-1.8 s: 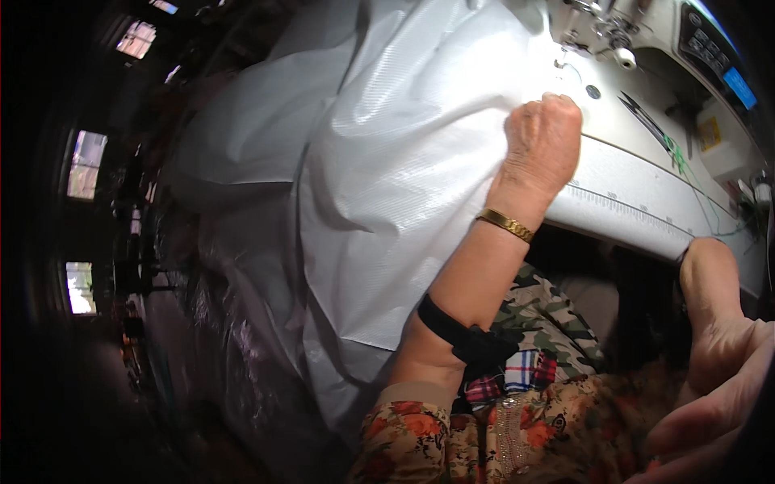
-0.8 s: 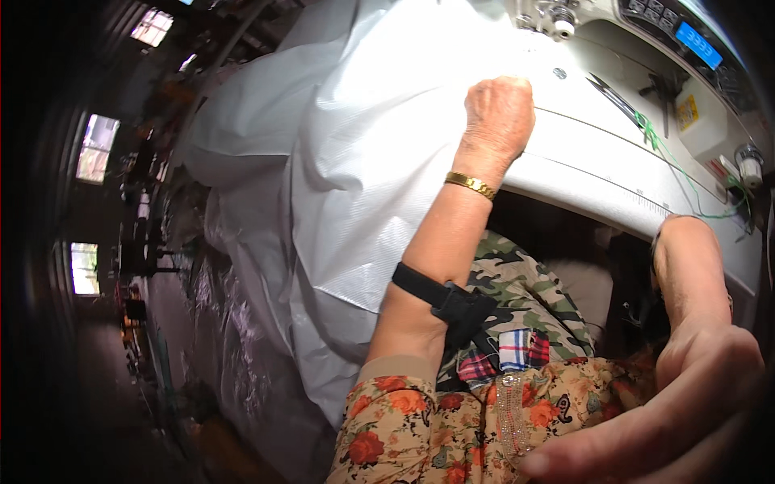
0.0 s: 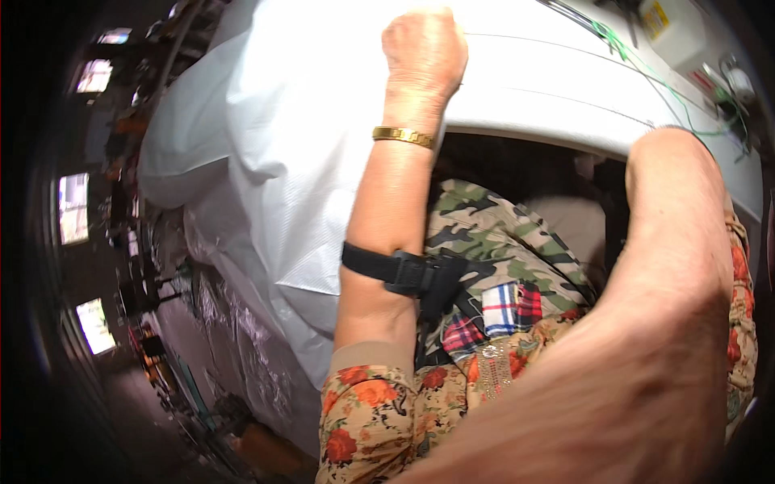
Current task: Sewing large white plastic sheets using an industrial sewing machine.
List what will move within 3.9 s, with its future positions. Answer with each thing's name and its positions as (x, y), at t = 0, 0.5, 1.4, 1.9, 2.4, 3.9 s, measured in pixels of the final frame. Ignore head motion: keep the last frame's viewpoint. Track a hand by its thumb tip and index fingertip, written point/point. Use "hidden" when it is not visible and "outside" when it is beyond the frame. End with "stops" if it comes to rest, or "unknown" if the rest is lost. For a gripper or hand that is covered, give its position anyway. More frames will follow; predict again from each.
large white woven plastic sheet: (291, 145) (295, 127) (315, 115) (336, 100) (286, 153) (211, 208)
left hand: (448, 27)/(448, 34) (453, 24)/(450, 38) (237, 83)/(221, 84) (269, 101)/(279, 108) (125, 244)/(119, 250) (112, 399)/(116, 418)
right hand: (651, 335)/(608, 349) (676, 446)/(604, 456) (455, 250)/(455, 233) (411, 220)/(410, 213) (413, 250)/(390, 254) (387, 211)/(395, 217)

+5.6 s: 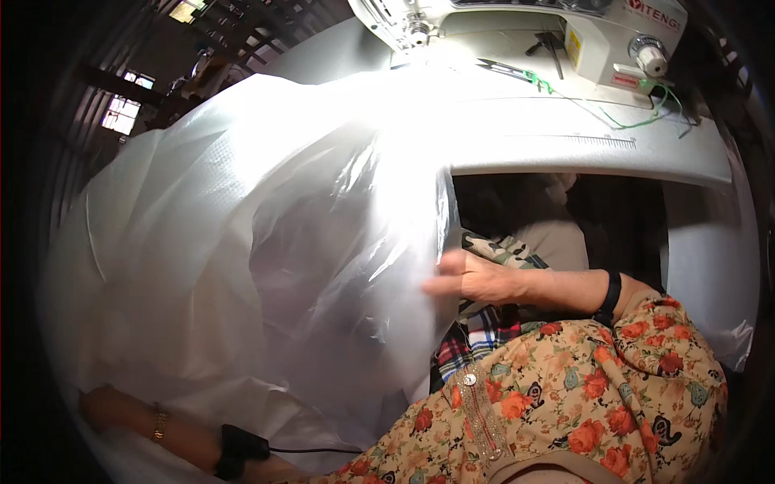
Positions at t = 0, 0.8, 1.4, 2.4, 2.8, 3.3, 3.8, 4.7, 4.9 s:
large white woven plastic sheet: (260, 248) (334, 240) (338, 215) (332, 240) (337, 243) (347, 249) (352, 243) (362, 230) (359, 237)
left hand: (81, 384)/(79, 394) (253, 333)/(250, 327) (368, 268)/(350, 244) (341, 308)/(331, 306) (301, 346)/(312, 336) (258, 339)/(276, 319) (246, 338)/(264, 316) (375, 308)/(356, 293) (382, 296)/(378, 288)
right hand: (425, 281)/(422, 298) (447, 270)/(470, 271) (431, 85)/(438, 81) (433, 82)/(439, 76) (461, 271)/(444, 245) (497, 247)/(512, 249) (425, 227)/(400, 237) (391, 357)/(393, 339) (405, 351)/(400, 326)

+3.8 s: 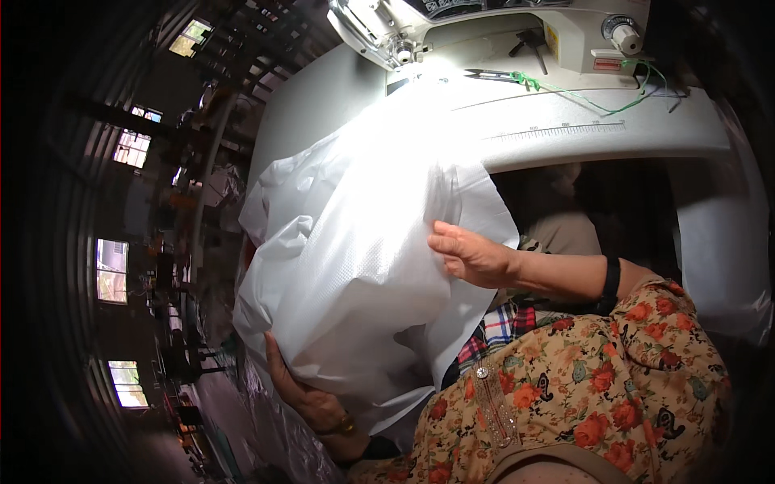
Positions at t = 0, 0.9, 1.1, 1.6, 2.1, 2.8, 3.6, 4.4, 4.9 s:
large white woven plastic sheet: (363, 248) (371, 236) (371, 243) (372, 239) (376, 234) (366, 248) (361, 238) (371, 238) (384, 231)
left hand: (270, 341)/(287, 322) (387, 306)/(369, 293) (396, 296)/(391, 290) (349, 256)/(358, 257) (346, 254)/(355, 261) (340, 250)/(352, 260) (357, 252)/(366, 264) (408, 268)/(424, 262) (359, 251)/(362, 249)
right hand: (428, 228)/(408, 240) (406, 353)/(409, 337) (420, 348)/(415, 324) (434, 253)/(438, 259) (454, 273)/(466, 286) (457, 242)/(464, 240) (483, 219)/(475, 227) (419, 293)/(431, 285) (418, 194)/(426, 167)

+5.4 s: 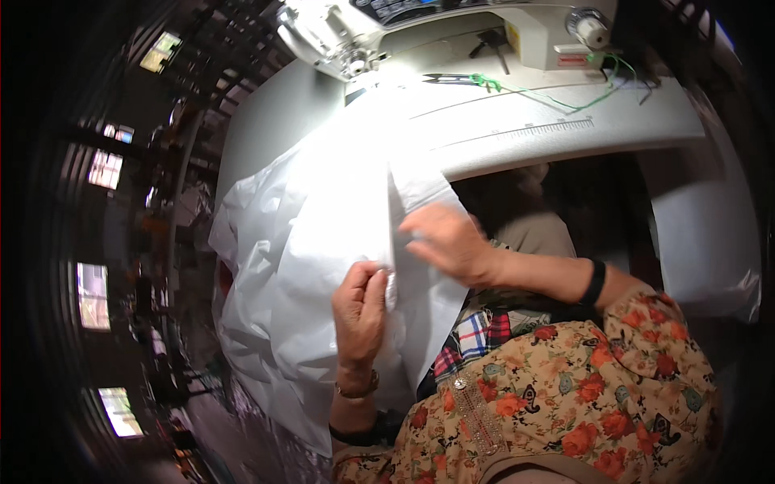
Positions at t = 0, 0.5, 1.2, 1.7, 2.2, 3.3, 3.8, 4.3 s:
large white woven plastic sheet: (333, 248) (322, 274) (304, 276) (314, 253) (334, 234) (328, 233) (335, 234) (315, 229)
left hand: (377, 272)/(386, 273) (408, 270)/(410, 276) (401, 278)/(393, 286) (417, 295)/(416, 294) (331, 162)/(321, 161) (295, 140)/(301, 128) (325, 122)/(325, 117) (390, 121)/(379, 124)
right hand: (415, 250)/(411, 232) (440, 266)/(453, 265) (422, 250)/(417, 252) (423, 235)/(418, 222) (409, 196)/(416, 190) (412, 195)/(424, 189) (411, 194)/(420, 189) (407, 200)/(413, 190)

